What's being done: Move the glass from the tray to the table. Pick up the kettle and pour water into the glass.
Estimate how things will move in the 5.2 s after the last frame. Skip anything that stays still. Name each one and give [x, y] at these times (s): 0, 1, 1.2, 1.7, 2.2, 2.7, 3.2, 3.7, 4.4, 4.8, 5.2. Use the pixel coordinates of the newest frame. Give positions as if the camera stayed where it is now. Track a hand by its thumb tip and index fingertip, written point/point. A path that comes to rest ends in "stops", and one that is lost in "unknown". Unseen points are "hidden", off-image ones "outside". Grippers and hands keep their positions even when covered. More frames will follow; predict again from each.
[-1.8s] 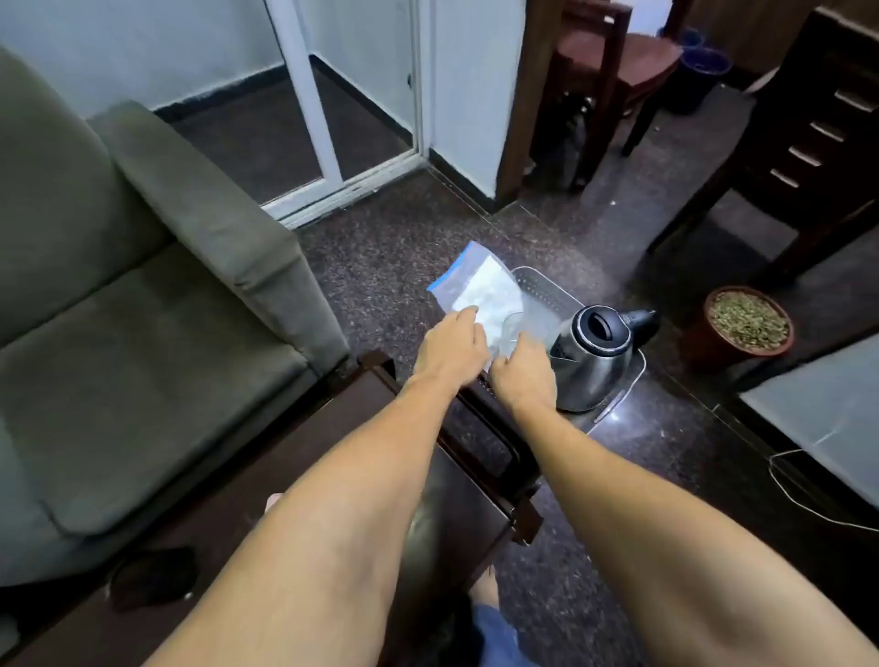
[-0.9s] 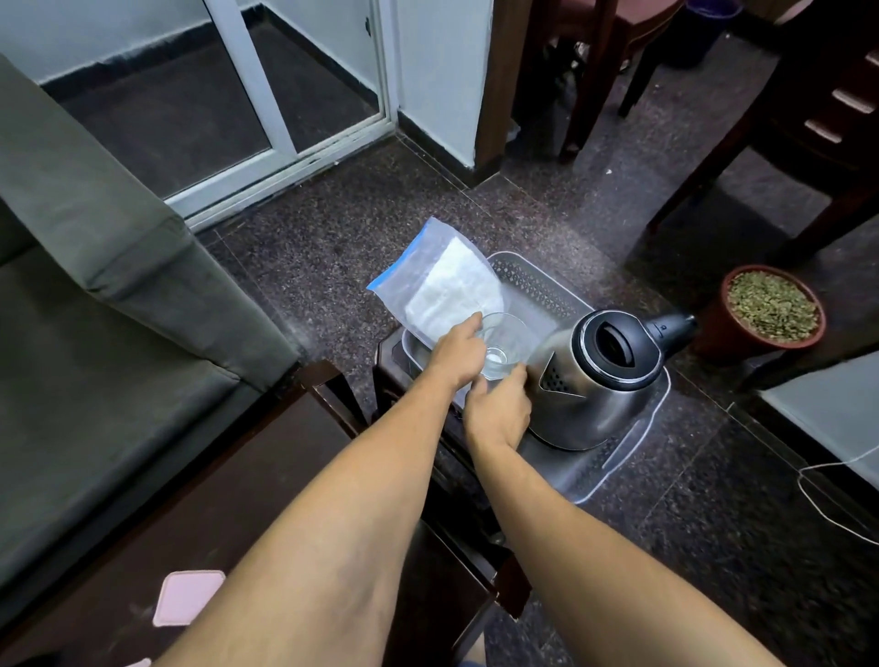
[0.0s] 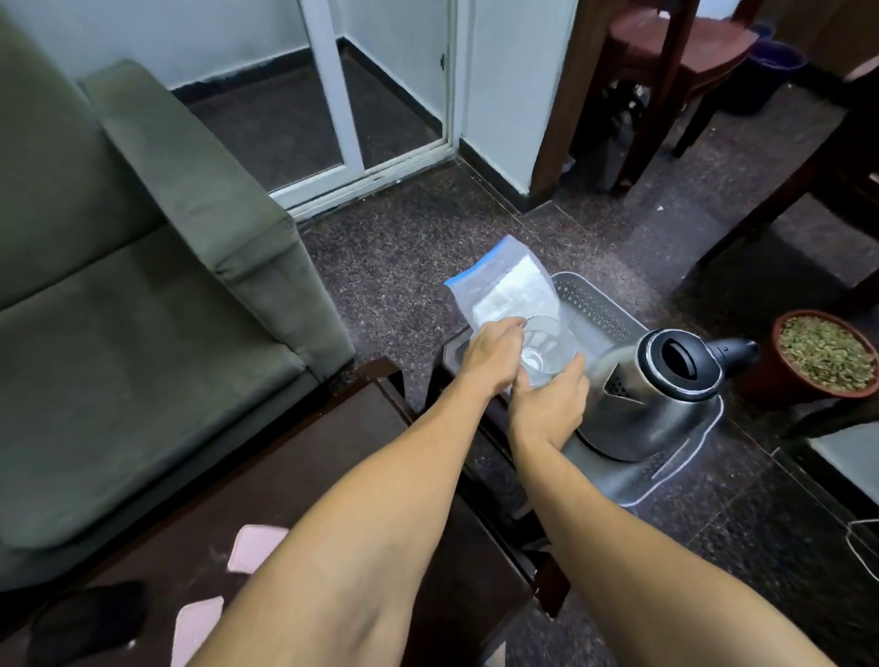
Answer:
clear drinking glass: [543, 347] outside outside [220, 665] stops
left hand: [519, 332]/[530, 325] outside outside outside outside [4, 621]/[70, 559] [444, 486]/[472, 462] [673, 426]/[673, 427] [638, 395]/[596, 391] [626, 387]/[583, 389] [609, 389]/[575, 383]
right hand: [522, 363]/[578, 354] outside/[158, 655] outside/[189, 664] outside/[223, 644] outside/[188, 626] [48, 622]/[57, 635] [491, 495]/[472, 508] [760, 400]/[734, 411] [721, 332]/[712, 354] [702, 324]/[714, 365] [705, 327]/[699, 382]

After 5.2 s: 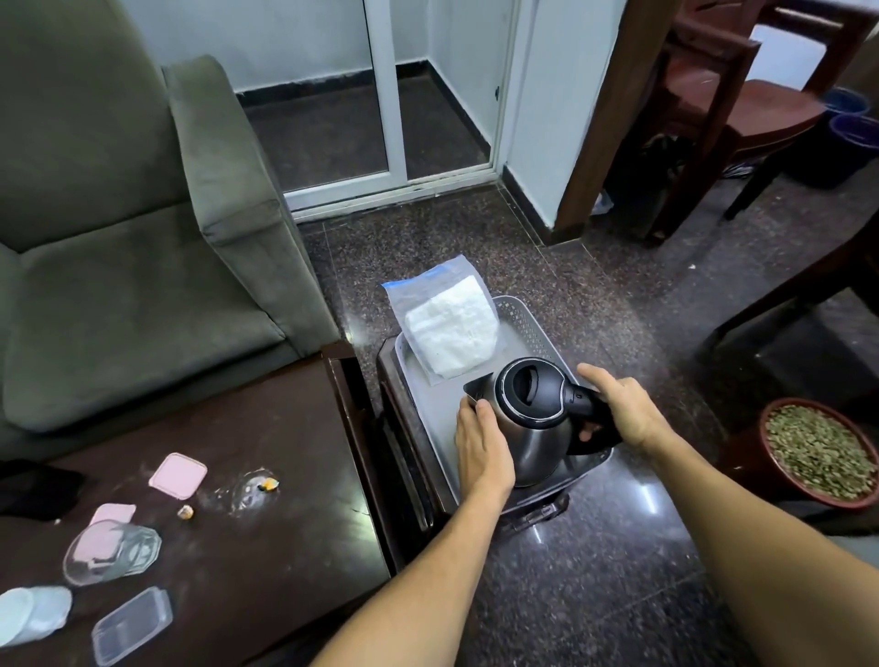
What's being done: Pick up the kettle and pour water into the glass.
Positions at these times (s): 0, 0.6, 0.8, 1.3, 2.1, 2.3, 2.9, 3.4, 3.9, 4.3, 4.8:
steel electric kettle: [533, 418] [517, 398] [480, 373] [160, 376] [73, 509] [105, 538] [159, 559] [166, 562] stops
left hand: [479, 402]/[464, 394] [459, 375]/[448, 362] [414, 358]/[419, 335] outside/[70, 338] outside [5, 593]/[26, 546] [95, 595]/[142, 574] [110, 601]/[162, 578] [136, 601]/[156, 591] [139, 599]/[158, 589] [128, 604]/[153, 586]
right hand: [578, 364]/[574, 420] [566, 359]/[575, 414] [528, 326]/[542, 386] [176, 301]/[218, 373] [35, 460]/[94, 522] [59, 493]/[146, 538] [85, 513]/[153, 550] [65, 518]/[141, 548] [60, 516]/[126, 544] [53, 514]/[126, 527] [40, 518]/[119, 521]

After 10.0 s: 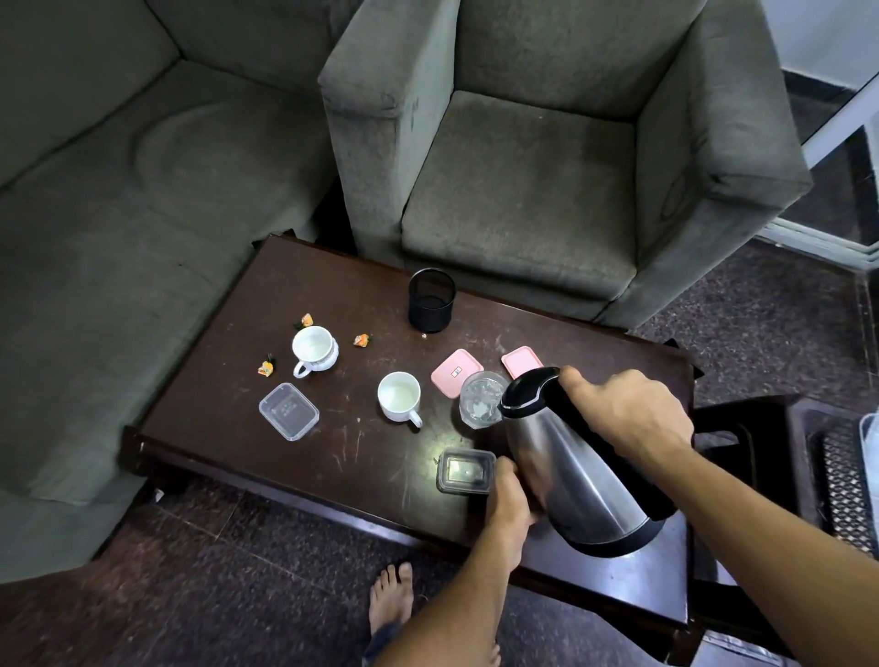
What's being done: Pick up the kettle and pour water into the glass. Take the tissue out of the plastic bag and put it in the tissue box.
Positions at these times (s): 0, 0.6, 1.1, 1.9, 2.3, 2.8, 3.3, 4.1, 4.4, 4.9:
steel electric kettle: [573, 461] [578, 457] [735, 481] outside outside outside outside outside stops
left hand: [512, 461]/[546, 467] [518, 453]/[540, 462] [629, 427]/[647, 422] outside outside outside outside [874, 405]/[868, 387] [630, 293]/[632, 285] [532, 271]/[545, 270]
right hand: [570, 368]/[606, 408] [629, 413]/[641, 482] [821, 485]/[785, 557] outside outside outside outside outside [701, 305]/[698, 292] [567, 282]/[559, 272]

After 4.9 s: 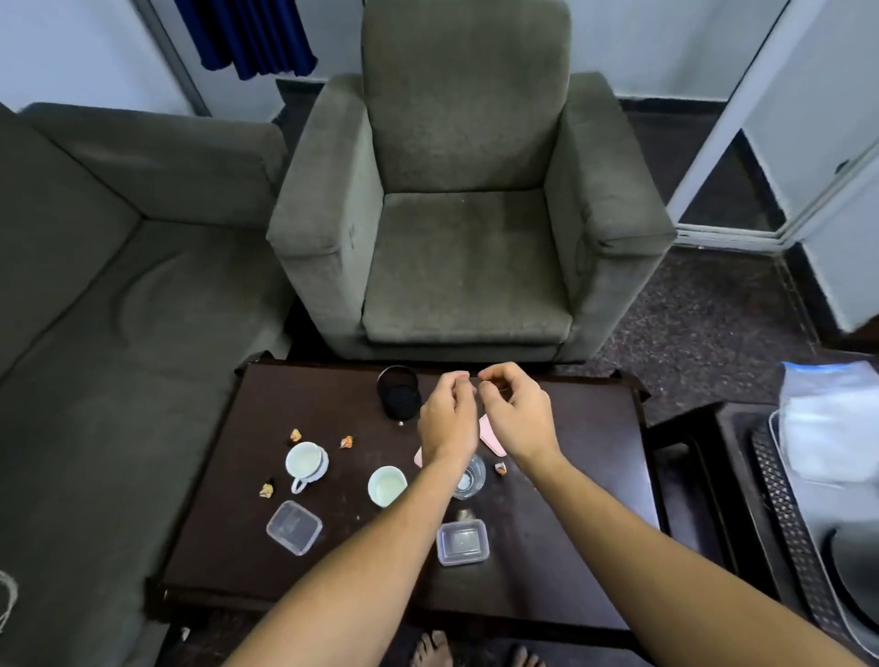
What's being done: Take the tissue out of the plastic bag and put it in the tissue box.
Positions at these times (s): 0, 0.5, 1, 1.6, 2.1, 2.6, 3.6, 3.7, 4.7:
clear zip bag with blue seal: [830, 419] [830, 419] [830, 419] [856, 398] [877, 322] [702, 118] [521, 23] [539, 43] [523, 221]
white tissue: [831, 435] [831, 435] [831, 435] [865, 409] [859, 341] [691, 150] [514, 84] [532, 93] [514, 258]
left hand: [460, 382]/[471, 374] [619, 388]/[630, 388] [792, 404]/[785, 396] [815, 377]/[818, 377] outside outside outside outside [539, 74]/[528, 144]
right hand: [487, 386]/[479, 380] [657, 383]/[652, 376] [839, 418]/[839, 409] [848, 413]/[848, 401] outside outside outside outside [556, 113]/[563, 130]

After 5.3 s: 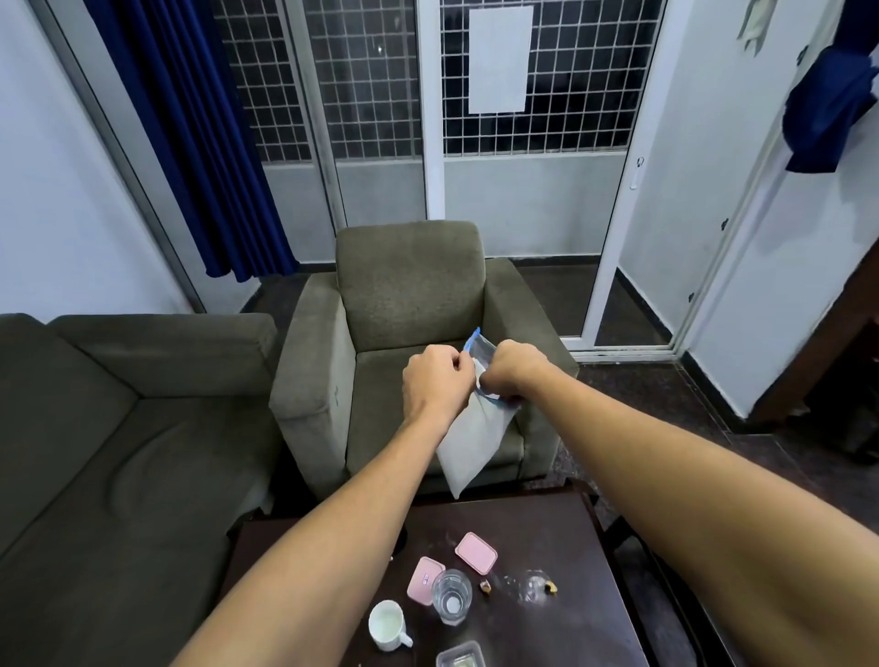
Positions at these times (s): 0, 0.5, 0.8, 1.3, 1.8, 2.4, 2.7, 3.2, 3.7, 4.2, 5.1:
clear zip bag with blue seal: [474, 424] [485, 416] [486, 406] [498, 409] [532, 412] [540, 448] [549, 451] [572, 484] [565, 522] [570, 515] [570, 515]
white tissue: [474, 440] [483, 433] [484, 424] [498, 421] [536, 419] [544, 434] [551, 418] [563, 397] [583, 429] [556, 437] [386, 442]
left hand: [457, 359]/[455, 385] [468, 355]/[483, 371] [472, 348]/[485, 367] [470, 357]/[476, 382] [520, 391]/[517, 404] [518, 422]/[517, 422] [519, 445]/[521, 438] [545, 471]/[550, 471] [564, 539]/[572, 510] [545, 463]/[577, 474] [368, 433]/[374, 440]
right hand: [491, 383]/[500, 379] [497, 378]/[509, 370] [497, 365]/[519, 342] [480, 363]/[503, 371] [539, 381]/[538, 383] [550, 399]/[550, 406] [563, 375]/[565, 381] [583, 361]/[578, 371] [602, 410]/[602, 417] [575, 420]/[578, 424] [396, 448]/[399, 432]

